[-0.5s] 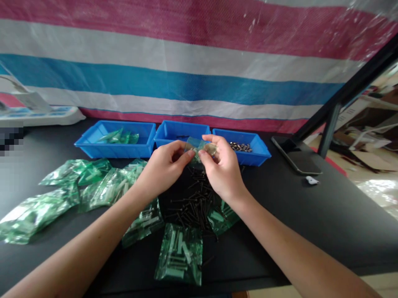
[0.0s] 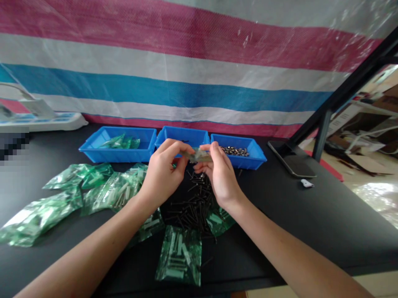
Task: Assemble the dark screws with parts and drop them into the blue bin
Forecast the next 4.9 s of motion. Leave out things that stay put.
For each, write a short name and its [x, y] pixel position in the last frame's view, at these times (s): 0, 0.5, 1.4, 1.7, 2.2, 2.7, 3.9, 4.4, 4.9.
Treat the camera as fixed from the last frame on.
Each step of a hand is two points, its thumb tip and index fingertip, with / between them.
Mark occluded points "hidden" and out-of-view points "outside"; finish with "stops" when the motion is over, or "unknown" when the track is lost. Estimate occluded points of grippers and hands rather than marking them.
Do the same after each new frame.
small green plastic bag of parts: [200, 156] [203, 153] [199, 156] [197, 157] [196, 157] [194, 167] [195, 153] [197, 152] [194, 155]
left hand: [183, 157]/[192, 154] [185, 162]/[193, 159] [182, 155]/[194, 160] [184, 161]/[195, 162] [181, 165]/[191, 167] [190, 170]/[191, 172] [187, 158]/[188, 154] [185, 164]/[191, 159] [186, 150]/[181, 166]
right hand: [211, 142]/[201, 149] [203, 153]/[203, 150] [202, 148]/[204, 171] [198, 155]/[199, 171] [197, 157]/[203, 175] [198, 158]/[204, 176] [195, 158]/[193, 162] [200, 157]/[199, 166] [204, 159]/[193, 157]

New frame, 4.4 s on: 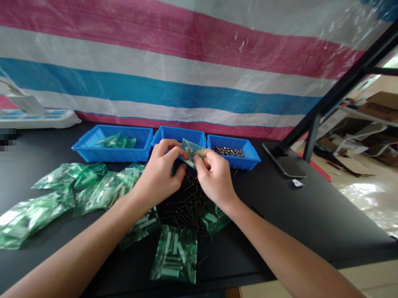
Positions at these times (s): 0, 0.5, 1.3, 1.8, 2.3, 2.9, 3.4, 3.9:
small green plastic bag of parts: [193, 152] [190, 155] [145, 120] [133, 131] [121, 142] stops
left hand: [181, 164]/[187, 159] [182, 150]/[177, 166] [141, 125]/[139, 127] [148, 129]/[150, 128] [180, 173]/[183, 175] [179, 163]/[183, 165] [185, 164]/[186, 166] [185, 162]/[185, 168]
right hand: [196, 157]/[195, 166] [200, 158]/[189, 156] [197, 159]/[191, 155] [201, 154]/[196, 149] [195, 158]/[190, 154] [188, 166]/[185, 167] [190, 159]/[192, 170] [189, 160]/[196, 173]

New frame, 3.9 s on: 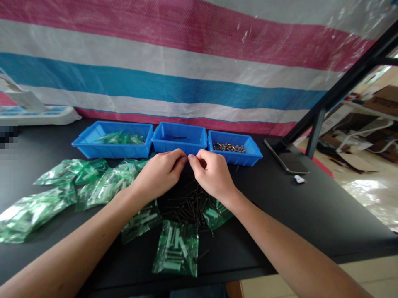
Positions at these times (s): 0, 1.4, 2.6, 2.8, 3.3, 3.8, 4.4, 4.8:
dark screw: [187, 157] [188, 158] [189, 158] [201, 145] [203, 145] hidden hidden hidden
left hand: [186, 158]/[185, 164] [186, 159]/[187, 158] [185, 159]/[186, 162] [186, 163]/[188, 156] [186, 167]/[184, 160] [185, 166]/[185, 166] [180, 166]/[180, 168] [183, 168]/[184, 167]
right hand: [190, 156]/[197, 169] [192, 157]/[190, 162] [196, 154]/[194, 159] [207, 144]/[204, 147] [210, 142]/[207, 143] [197, 154]/[193, 156] [191, 169]/[188, 168] [191, 169]/[188, 169]

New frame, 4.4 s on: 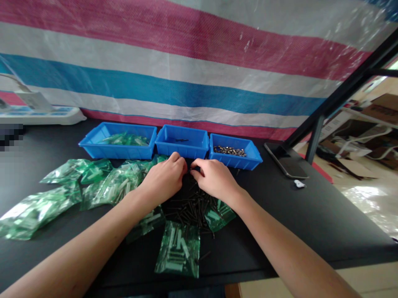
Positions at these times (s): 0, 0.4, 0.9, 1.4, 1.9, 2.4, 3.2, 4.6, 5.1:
dark screw: hidden [190, 170] [189, 170] [190, 167] [190, 161] [190, 161] [192, 160] stops
left hand: [182, 168]/[183, 170] [186, 170]/[186, 169] [183, 169]/[188, 171] [186, 161]/[182, 165] [189, 163]/[191, 160] [185, 162]/[187, 161] [191, 162]/[192, 162] [189, 159]/[189, 162] [189, 157]/[187, 167]
right hand: [194, 171]/[191, 170] [194, 171]/[191, 171] [193, 172]/[190, 175] [188, 170]/[188, 169] [194, 162]/[193, 170] [192, 164]/[192, 159] [195, 160]/[198, 170] [194, 161]/[193, 159] [196, 160]/[190, 161]

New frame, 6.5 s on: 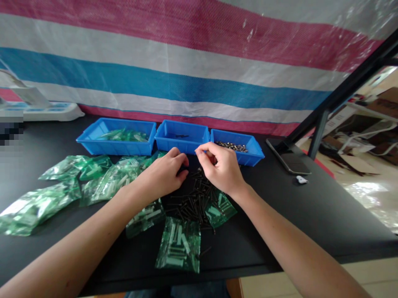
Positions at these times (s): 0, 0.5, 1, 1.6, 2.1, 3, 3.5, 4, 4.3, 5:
left hand: [185, 170]/[187, 166] [184, 158]/[185, 160] [185, 156]/[186, 158] [187, 157]/[188, 156] [184, 156]/[186, 157] [186, 158]/[188, 159] [186, 160]/[187, 155] [186, 158]/[187, 157] [187, 158]/[189, 153] [188, 157]/[190, 155]
right hand: [200, 151]/[195, 157] [193, 160]/[189, 160] [194, 160]/[192, 158] [194, 160]/[192, 159] [196, 157]/[195, 157] [195, 159]/[193, 158] [195, 158]/[194, 158] [196, 157]/[194, 156] stops

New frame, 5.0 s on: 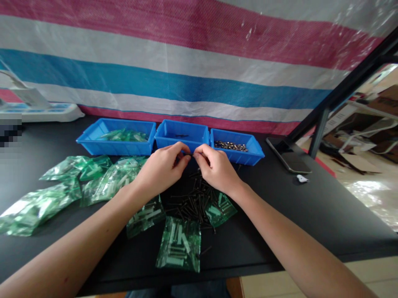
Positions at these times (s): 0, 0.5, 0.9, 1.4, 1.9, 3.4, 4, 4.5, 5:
dark screw: [190, 155] [191, 154] [192, 154] [189, 154] [206, 142] hidden hidden hidden hidden
left hand: [188, 156]/[189, 154] [187, 156]/[188, 160] [187, 156]/[188, 155] [186, 154]/[183, 162] [188, 165]/[189, 165] [190, 170]/[193, 166] [184, 159]/[187, 159] [188, 153]/[190, 150] [191, 155]/[193, 155]
right hand: [196, 154]/[194, 159] [197, 155]/[194, 156] [197, 152]/[195, 158] [194, 157]/[190, 152] [210, 141]/[208, 145] [197, 157]/[195, 160] [194, 159]/[192, 162] [190, 163]/[190, 162] [193, 159]/[192, 163]

